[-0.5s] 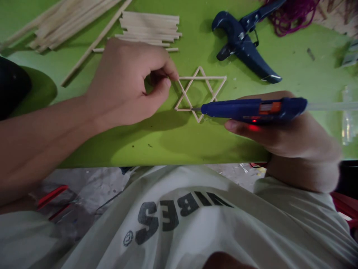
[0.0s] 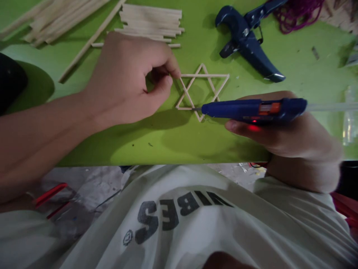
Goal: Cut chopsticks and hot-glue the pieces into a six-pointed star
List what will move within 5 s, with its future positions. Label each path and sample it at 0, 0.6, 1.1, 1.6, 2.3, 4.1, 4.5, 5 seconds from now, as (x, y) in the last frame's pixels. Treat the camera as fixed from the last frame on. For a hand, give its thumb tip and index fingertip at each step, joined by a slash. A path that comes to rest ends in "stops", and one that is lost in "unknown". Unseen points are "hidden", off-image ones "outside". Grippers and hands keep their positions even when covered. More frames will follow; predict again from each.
blue hot glue gun: (260, 110) (260, 109) (263, 109) (269, 109) (267, 109) (334, 58) outside (329, 48)
left hand: (165, 79)/(178, 79) (165, 79)/(177, 80) (166, 78)/(177, 81) (168, 77)/(177, 80) (168, 75)/(175, 76) (174, 76)/(178, 80) (172, 77)/(178, 83) (174, 81)/(179, 80)
right hand: (219, 135)/(238, 129) (217, 134)/(239, 129) (220, 133)/(238, 128) (224, 133)/(236, 127) (227, 128)/(238, 125) (278, 80)/(280, 79) (269, 84)/(292, 85) (259, 70)/(275, 77)

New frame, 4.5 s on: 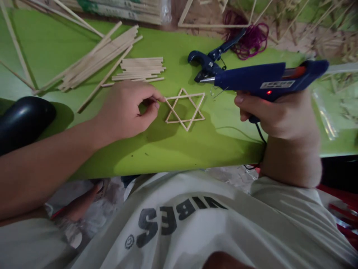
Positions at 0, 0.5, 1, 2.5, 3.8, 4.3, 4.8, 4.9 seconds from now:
blue hot glue gun: (271, 81) (257, 78) (251, 83) (231, 87) (236, 92) (236, 89) (224, 82) (222, 88)
left hand: (158, 102)/(165, 105) (161, 104)/(166, 102) (161, 104)/(166, 100) (166, 112)/(166, 110) (161, 102)/(163, 105) (155, 97)/(160, 103) (150, 93)/(158, 102) (149, 93)/(157, 102)
right hand: (227, 102)/(242, 102) (219, 92)/(233, 96) (217, 99)/(228, 94) (201, 97)/(208, 104) (202, 107)/(210, 108) (211, 105)/(222, 101) (200, 99)/(226, 106) (200, 99)/(214, 111)

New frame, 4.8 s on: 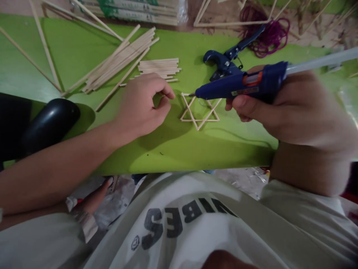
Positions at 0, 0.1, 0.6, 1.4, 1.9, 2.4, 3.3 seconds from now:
blue hot glue gun: (249, 84) (245, 90) (238, 96) (233, 100) (235, 98) (234, 99) (237, 96)
right hand: (219, 101)/(248, 109) (219, 101)/(233, 114) (217, 108)/(227, 115) (218, 114)/(225, 117) (211, 111)/(231, 112) (212, 112)/(229, 113) (214, 108)/(220, 107)

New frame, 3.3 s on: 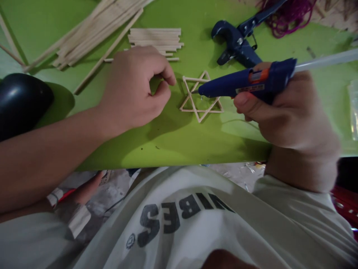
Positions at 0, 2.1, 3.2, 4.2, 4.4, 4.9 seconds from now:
blue hot glue gun: (254, 81) (331, 32) (272, 66) (266, 68) stops
right hand: (224, 96)/(229, 96) (304, 47)/(283, 68) (246, 79)/(247, 99) (232, 85)/(246, 95) (232, 82)/(248, 97) (234, 81)/(246, 95)

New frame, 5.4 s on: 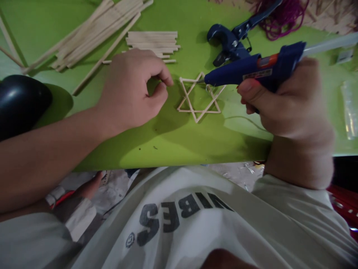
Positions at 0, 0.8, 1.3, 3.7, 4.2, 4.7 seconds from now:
blue hot glue gun: (260, 69) (261, 66) (260, 66) (330, 79) outside hidden
left hand: (162, 83)/(171, 89) (162, 84)/(171, 89) (163, 82)/(173, 93) (169, 90)/(177, 92) (179, 103)/(186, 94) (200, 135)/(199, 101)
right hand: (227, 84)/(245, 95) (228, 85)/(243, 90) (225, 82)/(244, 91) (326, 77)/(325, 85) (331, 70)/(328, 81) (334, 12)/outside

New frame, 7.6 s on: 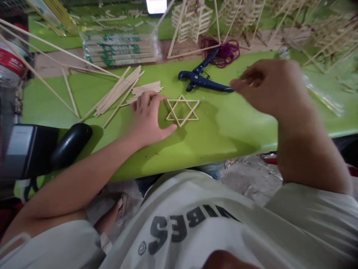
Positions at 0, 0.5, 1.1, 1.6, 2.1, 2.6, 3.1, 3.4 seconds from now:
left hand: (172, 126)/(167, 100) (175, 126)/(166, 100) (174, 127)/(168, 101) (173, 124)/(168, 101) (174, 126)/(168, 102) (165, 120)/(161, 114) (162, 120)/(164, 120) (161, 118)/(163, 120)
right hand: (225, 90)/(234, 85) (197, 107)/(194, 102) (197, 107)/(192, 107) (195, 108)/(192, 107) (194, 108)/(192, 107) (199, 107)/(196, 107) (196, 120)/(200, 124) (196, 120)/(199, 125)

